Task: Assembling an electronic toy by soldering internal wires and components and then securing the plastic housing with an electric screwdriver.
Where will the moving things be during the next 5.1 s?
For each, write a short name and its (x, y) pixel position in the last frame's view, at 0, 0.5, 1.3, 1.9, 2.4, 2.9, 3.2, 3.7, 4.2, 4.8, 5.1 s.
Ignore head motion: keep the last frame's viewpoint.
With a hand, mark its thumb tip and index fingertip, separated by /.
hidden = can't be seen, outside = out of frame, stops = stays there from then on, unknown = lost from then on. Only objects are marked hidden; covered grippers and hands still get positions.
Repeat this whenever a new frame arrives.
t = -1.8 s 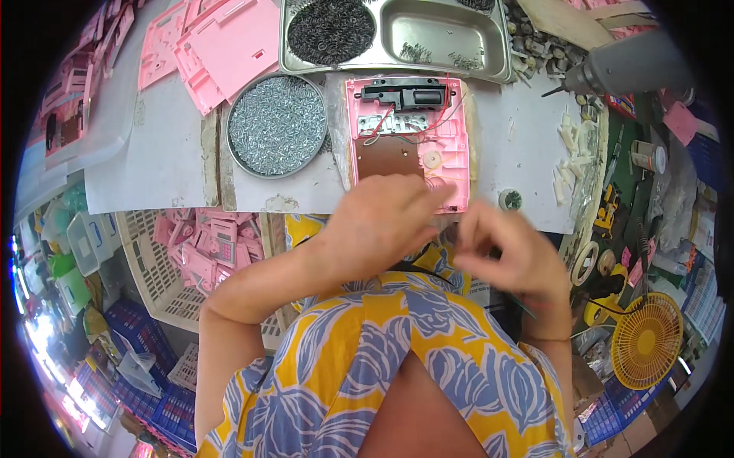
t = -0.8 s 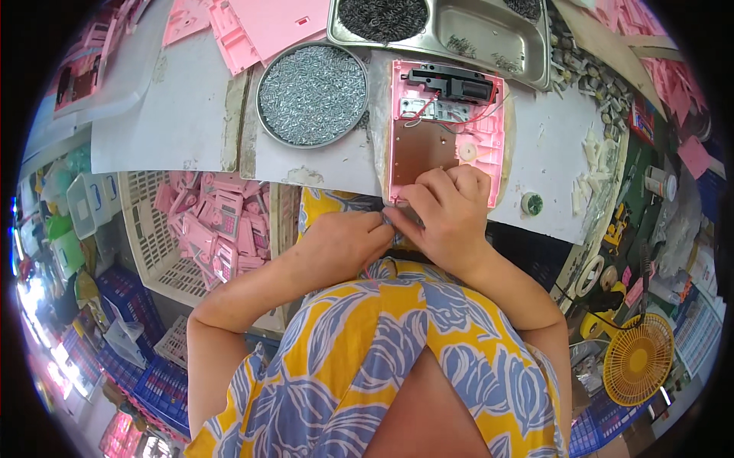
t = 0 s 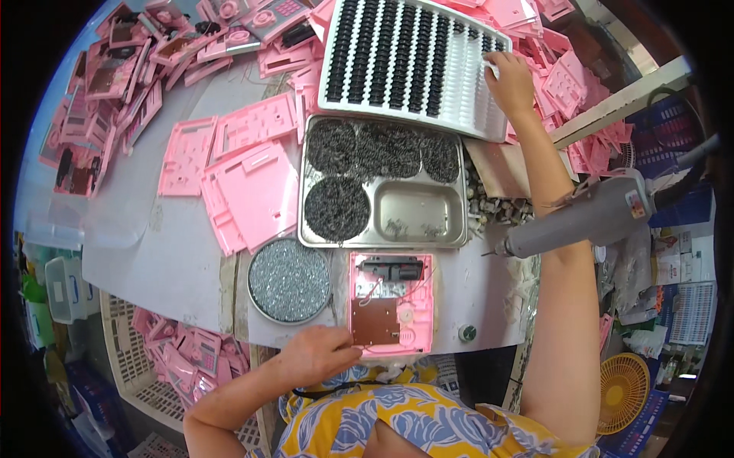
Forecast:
white plastic latch pin: hidden hidden hidden (513, 281) (501, 235) (492, 262) (456, 274) (453, 226) (432, 303) (493, 328) (461, 317)
small metal spring: hidden hidden hidden hidden hidden hidden (430, 205) (424, 250) (415, 300) (478, 312) (444, 314)
left hand: (353, 363)/(355, 355) (356, 363)/(355, 354) (353, 357)/(355, 349) (349, 360)/(353, 352) (424, 222)/(425, 216) (415, 194)/(415, 187) (424, 209)/(424, 199) (419, 207)/(408, 225) (408, 293)/(418, 306) (413, 336)/(410, 317) (403, 334)/(404, 325)
right hand: (488, 67)/(489, 59) (499, 46)/(502, 40) (418, 339)/(420, 331) (497, 285)/(502, 273) (499, 243)/(502, 232) (493, 267)/(491, 256) (469, 264)/(462, 256) (438, 226)/(440, 212) (445, 316)/(447, 309) (484, 348)/(488, 325) (463, 332)/(469, 313)

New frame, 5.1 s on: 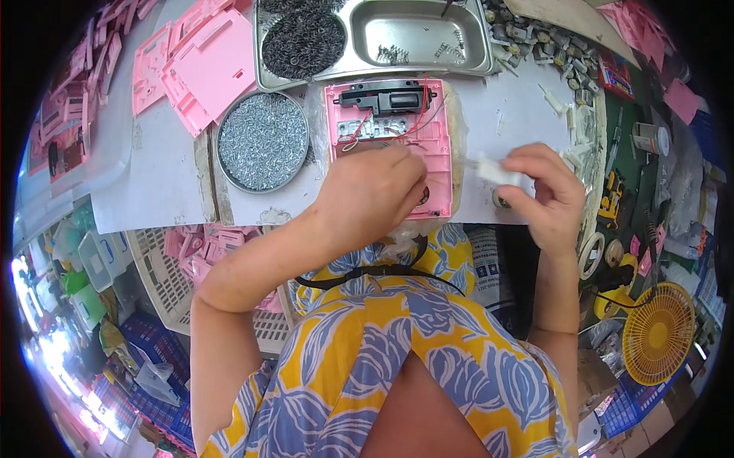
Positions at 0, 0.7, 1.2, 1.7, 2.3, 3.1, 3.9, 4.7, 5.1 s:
white plastic latch pin: (493, 172) (429, 166) stops
small metal spring: (468, 164) (408, 165) hidden hidden hidden hidden hidden hidden hidden
small silver motor: hidden hidden hidden (563, 72) (534, 138) (597, 180) (593, 188) (596, 194) (588, 150)
left hand: (414, 194)/(415, 181) (407, 225)/(404, 180) (397, 223)/(417, 170) (405, 215)/(425, 169) (517, 131)/(508, 129) (583, 30)/(584, 26) (584, 53)/(583, 52) (589, 59)/(588, 56) (551, 136)/(548, 122)
right hand: (496, 193)/(503, 165) (452, 178)/(446, 158) (508, 127)/(508, 107) (556, 75)/(560, 65) (521, 148)/(540, 117) (588, 190)/(602, 162) (583, 198)/(597, 170) (586, 206)/(601, 178) (564, 170)/(595, 136)

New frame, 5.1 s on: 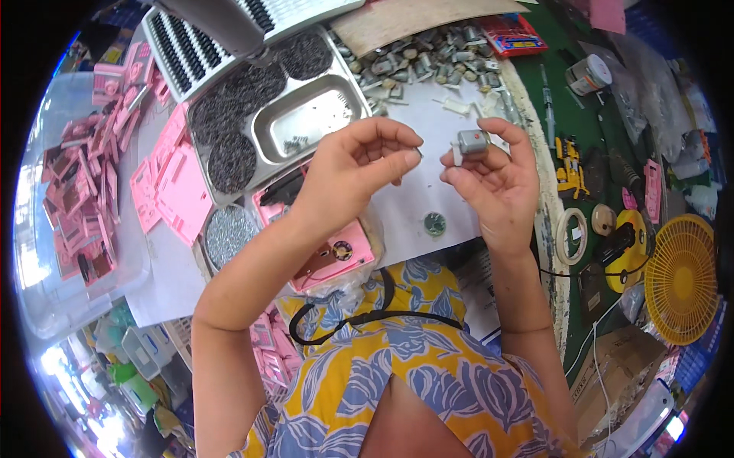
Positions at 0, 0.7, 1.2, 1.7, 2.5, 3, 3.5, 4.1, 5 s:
small silver motor: (473, 142) (406, 163) (416, 149) (436, 3) (466, 223) (440, 220) (367, 254) (361, 262) (369, 241)
left hand: (417, 155)/(418, 141) (379, 203)/(377, 189) (380, 186)/(387, 196) (368, 187)/(364, 181) (336, 247)/(340, 238) (352, 272)/(348, 249) (362, 276)/(348, 244) (348, 269)/(335, 261) (341, 205)/(327, 195)
right hand: (452, 176)/(478, 122) (395, 194)/(405, 142) (401, 181)/(416, 126) (436, 20)/outside (467, 236)/(460, 207) (452, 232)/(441, 206) (377, 276)/(358, 235) (371, 275)/(359, 250) (383, 249)/(366, 236)

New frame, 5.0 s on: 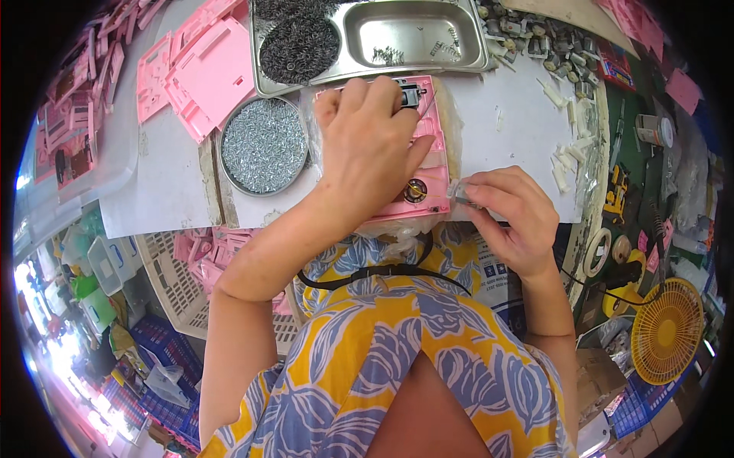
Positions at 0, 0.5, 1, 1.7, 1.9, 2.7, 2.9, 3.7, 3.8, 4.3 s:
small silver motor: (466, 194) (436, 133) (421, 126) (419, 127) (418, 128) (425, 125) stops
black soldering iron: (657, 229) (657, 229) (657, 229) (657, 229) (657, 229) (657, 229) (660, 246) (664, 307) (663, 276) (510, 198)
thin red wire: (339, 128) (332, 126) (353, 116) hidden hidden (318, 139) stops
left hand: (419, 140)/(409, 123) (351, 130)/(349, 124) (366, 121)/(364, 115) (382, 142)/(380, 123) (374, 141)/(370, 128) (410, 167)/(415, 155) (394, 157)/(394, 150) (406, 132)/(403, 123) (413, 132)/(411, 124) (417, 137)/(416, 129)
right hand: (463, 205)/(467, 187) (446, 141)/(445, 119) (427, 136)/(427, 116) (420, 135)/(420, 126) (415, 136)/(415, 126) (431, 175)/(431, 166) (507, 172)/(516, 161) (665, 314)/(660, 303) (660, 294)/(658, 275) (494, 199)/(513, 187)

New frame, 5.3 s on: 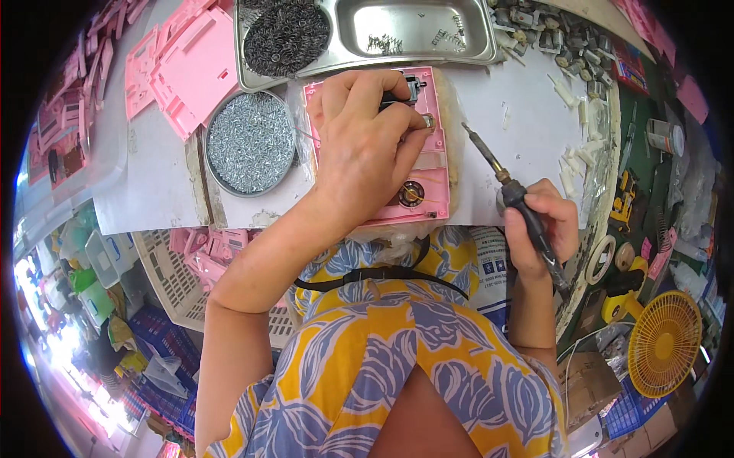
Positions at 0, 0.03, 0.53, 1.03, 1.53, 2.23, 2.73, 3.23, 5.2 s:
black soldering iron: (523, 207) (524, 207) (506, 199) (545, 199) (541, 196) (512, 190) (501, 185) (520, 188) (325, 65)
thin red wire: (305, 135) (305, 135) (305, 135) (305, 135) (305, 135) (305, 135) (305, 135) (305, 135) (386, 114)
left hand: (417, 135)/(416, 124) (416, 135)/(415, 124) (418, 135)/(415, 125) (418, 134)/(417, 126) (416, 135)/(417, 126) (420, 128)/(416, 123) (423, 128)/(419, 118) (423, 126)/(416, 117) (384, 123)/(377, 114)
right hand: (501, 208)/(527, 197) (504, 209)/(530, 196) (485, 201)/(508, 186) (525, 203)/(551, 191) (516, 206)/(547, 191) (486, 197)/(512, 184) (476, 192)/(500, 180) (493, 192)/(519, 181) (395, 110)/(400, 48)

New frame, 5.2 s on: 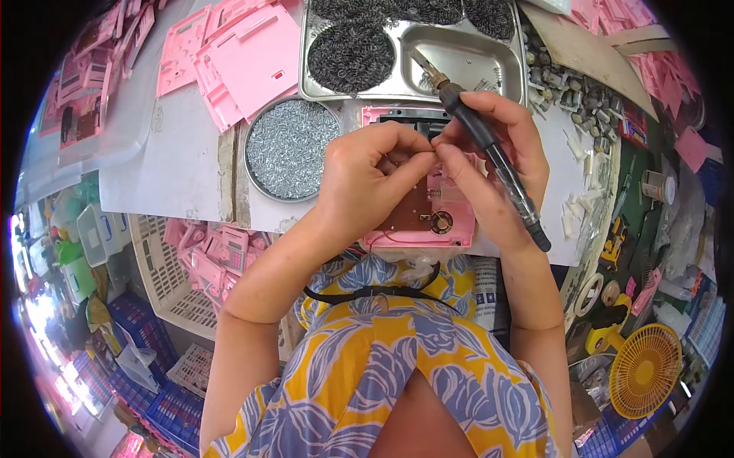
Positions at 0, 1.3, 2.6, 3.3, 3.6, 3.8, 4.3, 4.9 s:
black soldering iron: (474, 124) (509, 211) (502, 200) (502, 197) (511, 204) (537, 221) (551, 220) (513, 202)
thin red wire: (432, 149) (425, 143) (409, 149) stops
left hand: (429, 156)/(423, 147) (417, 151)/(405, 149) stops
right hand: (446, 148)/(462, 97) (496, 220)/(510, 198) (489, 204)/(493, 186) (488, 202)/(494, 184) (497, 212)/(504, 194) (525, 230)/(538, 209) (538, 230)/(554, 210) (500, 208)/(507, 187)

